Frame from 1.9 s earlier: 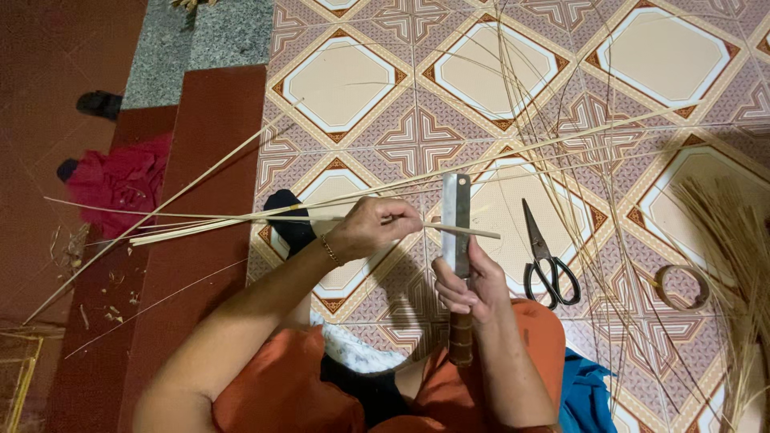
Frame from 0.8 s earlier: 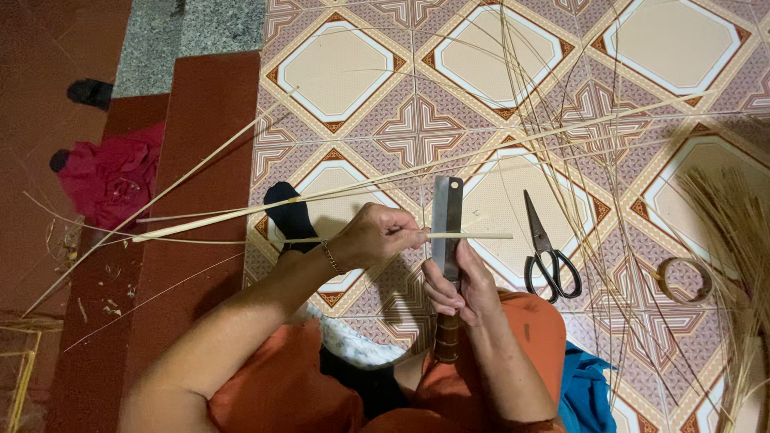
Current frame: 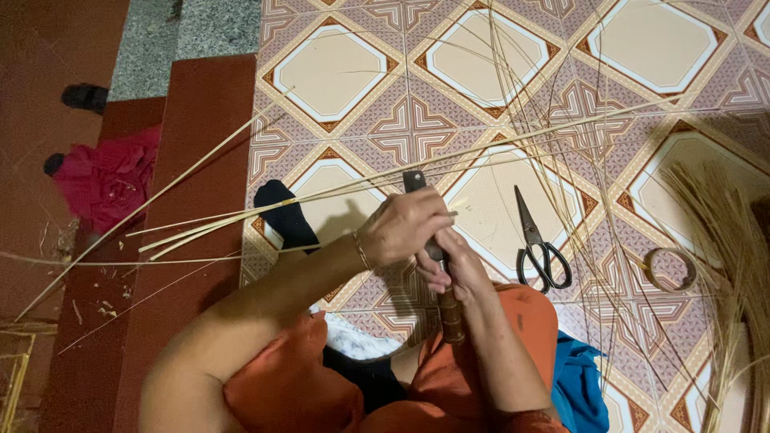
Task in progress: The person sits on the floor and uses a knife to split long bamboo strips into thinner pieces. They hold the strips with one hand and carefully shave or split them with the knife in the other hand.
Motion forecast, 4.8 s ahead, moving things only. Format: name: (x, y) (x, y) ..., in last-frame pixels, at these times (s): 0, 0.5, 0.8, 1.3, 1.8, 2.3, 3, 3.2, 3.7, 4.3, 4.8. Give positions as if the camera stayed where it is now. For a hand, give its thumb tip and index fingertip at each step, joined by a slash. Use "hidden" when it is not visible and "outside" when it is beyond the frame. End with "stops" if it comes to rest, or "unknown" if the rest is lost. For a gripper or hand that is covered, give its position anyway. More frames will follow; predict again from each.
broad knife with wooden handle: (434, 249) (438, 241) (440, 238) (431, 244) (438, 261) (436, 267) (425, 290) (395, 350) hidden hidden (448, 315)
long bamboo strip: (301, 249) (288, 254) (287, 255) (339, 234) (338, 254) (329, 251) (352, 262) (324, 304) (241, 296) (204, 249) (359, 311)
left hand: (449, 218)/(441, 221) (397, 186)/(395, 200) (389, 178)/(388, 192) (409, 205)/(408, 178) (404, 248)/(408, 250) (407, 251)/(398, 252) (401, 277)/(391, 285) (361, 307)/(348, 315) (310, 334)/(301, 340) (309, 342)/(299, 340) (342, 309)/(342, 299)
right hand: (440, 224)/(427, 239) (443, 214)/(429, 221) (451, 212)/(432, 225) (444, 220)/(416, 221) (456, 237)/(410, 235) (451, 247)/(413, 253) (440, 284)/(406, 307) (436, 323)/(396, 342) (448, 341)/(397, 350) (465, 338)/(405, 336) (472, 321)/(412, 316)

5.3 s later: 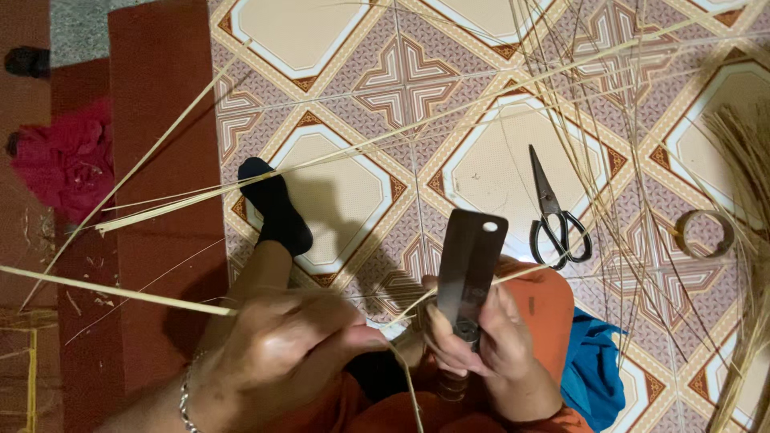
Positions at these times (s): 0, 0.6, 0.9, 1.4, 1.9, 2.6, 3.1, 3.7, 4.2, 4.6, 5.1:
broad knife with wooden handle: (463, 307) (432, 336) (425, 336) (443, 327) (476, 232) (469, 176) (500, 162) (391, 203) (417, 172) (425, 174) (396, 190)
long bamboo strip: (343, 328) (345, 313) (347, 316) (340, 290) (351, 240) (336, 200) (323, 178) (366, 179) (355, 162) (359, 154) (368, 160)
left hand: (388, 336)/(352, 340) (399, 341)/(350, 321) (398, 344)/(346, 326) (305, 269)/(300, 269) (337, 241)/(329, 244) (336, 207)/(313, 203) (316, 180)/(302, 183) (353, 180)/(338, 183) (329, 165)/(328, 167) (332, 161)/(334, 162) (356, 167)/(360, 166)
right hand: (501, 293)/(433, 289) (464, 340)/(391, 310) (453, 333)/(388, 315) (478, 334)/(422, 308) (507, 213)/(450, 204) (492, 143)/(465, 158) (533, 138)/(492, 123) (401, 182)/(365, 181) (429, 145)/(406, 153) (438, 143)/(419, 162) (411, 158)/(372, 174)

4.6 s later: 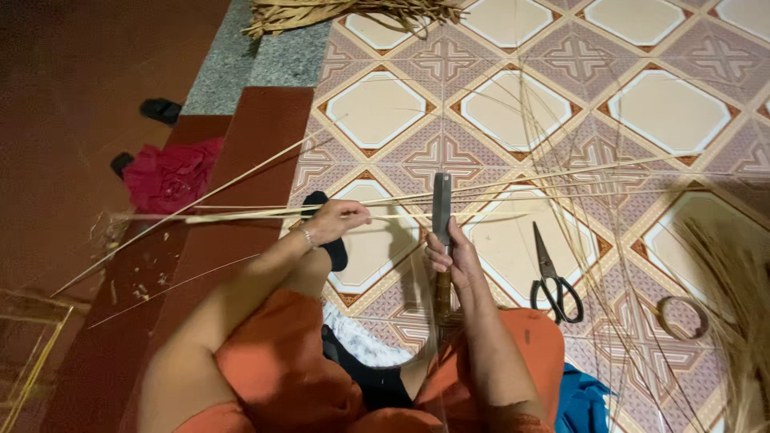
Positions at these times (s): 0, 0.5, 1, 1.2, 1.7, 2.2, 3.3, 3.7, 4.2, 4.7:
broad knife with wooden handle: (442, 241) (419, 243) (413, 232) (408, 250) (409, 268) (410, 286) (503, 200) (399, 234) (424, 221) (434, 205)
long bamboo strip: (391, 218) (400, 217) (394, 217) (389, 246) (444, 301) (354, 299) (363, 216) (380, 227) (388, 215) (374, 211)
left hand: (368, 220)/(368, 222) (390, 222)/(392, 223) (386, 216)/(383, 223) (378, 239)/(386, 240) (337, 281)/(342, 270) (313, 262)/(308, 245) (353, 218)/(350, 222) (372, 228)/(364, 231) (346, 214)/(335, 221) (353, 213)/(338, 219)
right hand: (455, 218)/(438, 230) (435, 220)/(403, 227) (425, 215)/(391, 221) (432, 256)/(407, 280) (434, 311)/(409, 312) (443, 306)/(414, 288) (522, 197)/(487, 181) (413, 228)/(384, 224) (438, 206)/(413, 211) (446, 187)/(432, 197)

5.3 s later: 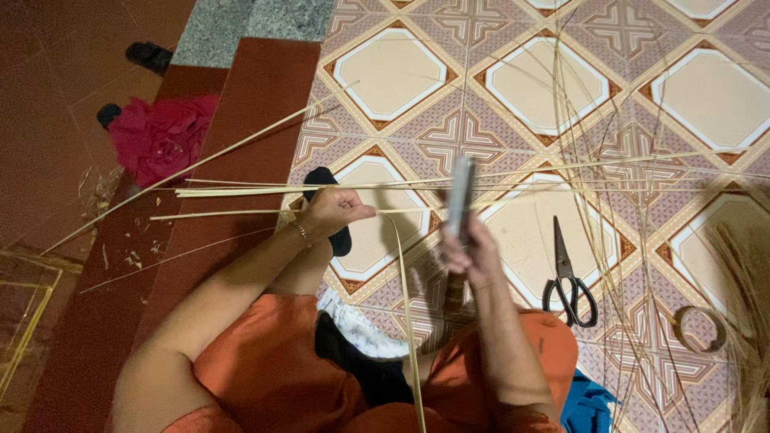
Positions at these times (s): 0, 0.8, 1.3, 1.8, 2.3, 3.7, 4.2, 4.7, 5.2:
broad knife with wooden handle: (457, 229) (424, 233) (427, 231) (438, 226) (433, 231) (407, 365) (475, 295) (485, 247) (431, 274)
long bamboo strip: (391, 212) (406, 216) (399, 213) (405, 208) (421, 210) (457, 374) (446, 282) (452, 225) (448, 263)
left hand: (373, 212)/(358, 220) (384, 216)/(380, 220) (377, 218)/(375, 222) (374, 209)/(374, 211) (404, 215)/(404, 221) (324, 282)/(326, 271) (339, 271)/(326, 261) (371, 257)/(355, 260) (395, 259)/(377, 260)
right hand: (473, 209)/(446, 208) (436, 214)/(416, 223) (435, 208)/(422, 217) (449, 203)/(433, 211) (446, 212)/(419, 213) (460, 369)/(406, 355) (507, 296)/(469, 287) (513, 243)/(474, 227) (455, 270)/(405, 258)

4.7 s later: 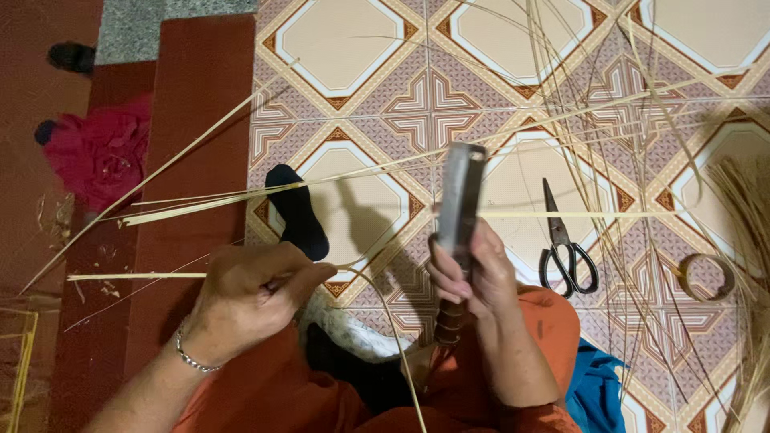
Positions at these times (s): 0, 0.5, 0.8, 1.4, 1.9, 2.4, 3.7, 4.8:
broad knife with wooden handle: (456, 238) (399, 278) (392, 273) (420, 251) (498, 255) (574, 281) (484, 288) (475, 263)
long bamboo strip: (415, 220) (417, 263) (411, 262) (436, 235) (461, 241) (508, 267) (519, 281) (529, 252)
thin split bamboo strip: hidden hidden hidden hidden (472, 383) (496, 410) (483, 403) (406, 344)
left hand: (327, 272)/(309, 279) (355, 269)/(334, 273) (354, 272)/(330, 276) (332, 250)/(335, 245) (387, 246)/(377, 248) (465, 281)/(449, 275) (468, 276)/(450, 279) (378, 244)/(385, 256)
right hand: (486, 231)/(441, 216) (425, 271)/(369, 261) (418, 269)/(370, 265) (444, 246)/(413, 263) (527, 245)/(486, 229) (612, 269)/(573, 256) (499, 287)/(480, 293) (486, 235)/(474, 249)

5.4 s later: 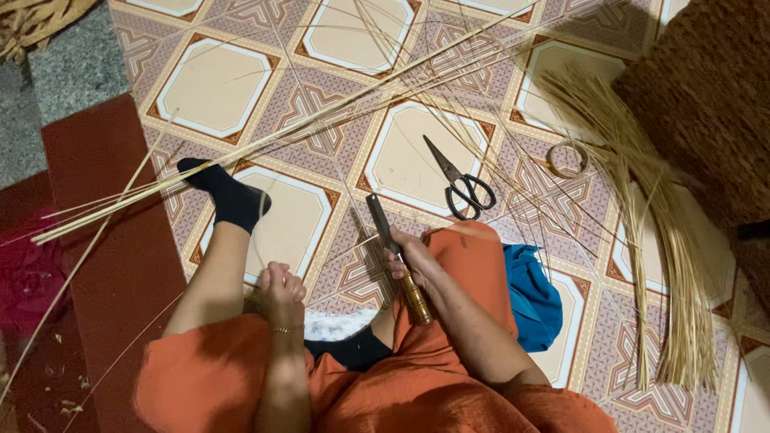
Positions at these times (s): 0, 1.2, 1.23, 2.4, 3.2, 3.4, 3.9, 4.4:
broad knife with wooden handle: (396, 255) (385, 265) (380, 266) (392, 234) (407, 233) (418, 226) (405, 239) (401, 241)
long bamboo strip: (427, 226) (394, 233) (394, 234) (356, 237) (368, 243) stops
thin split bamboo strip: (260, 235) (183, 257) stops
left hand: (272, 261)/(285, 267) (201, 320)/(203, 313) (221, 312)/(224, 306) (249, 306)/(224, 277) (327, 269)/(325, 270) (298, 282)/(296, 284) (350, 274)/(343, 264) (331, 266)/(333, 264)
right hand: (392, 227)/(386, 242) (382, 235)/(376, 249) (377, 239)/(371, 253) (397, 209)/(365, 222) (412, 209)/(386, 224) (426, 202)/(397, 217) (410, 216)/(382, 233) (405, 218)/(382, 233)

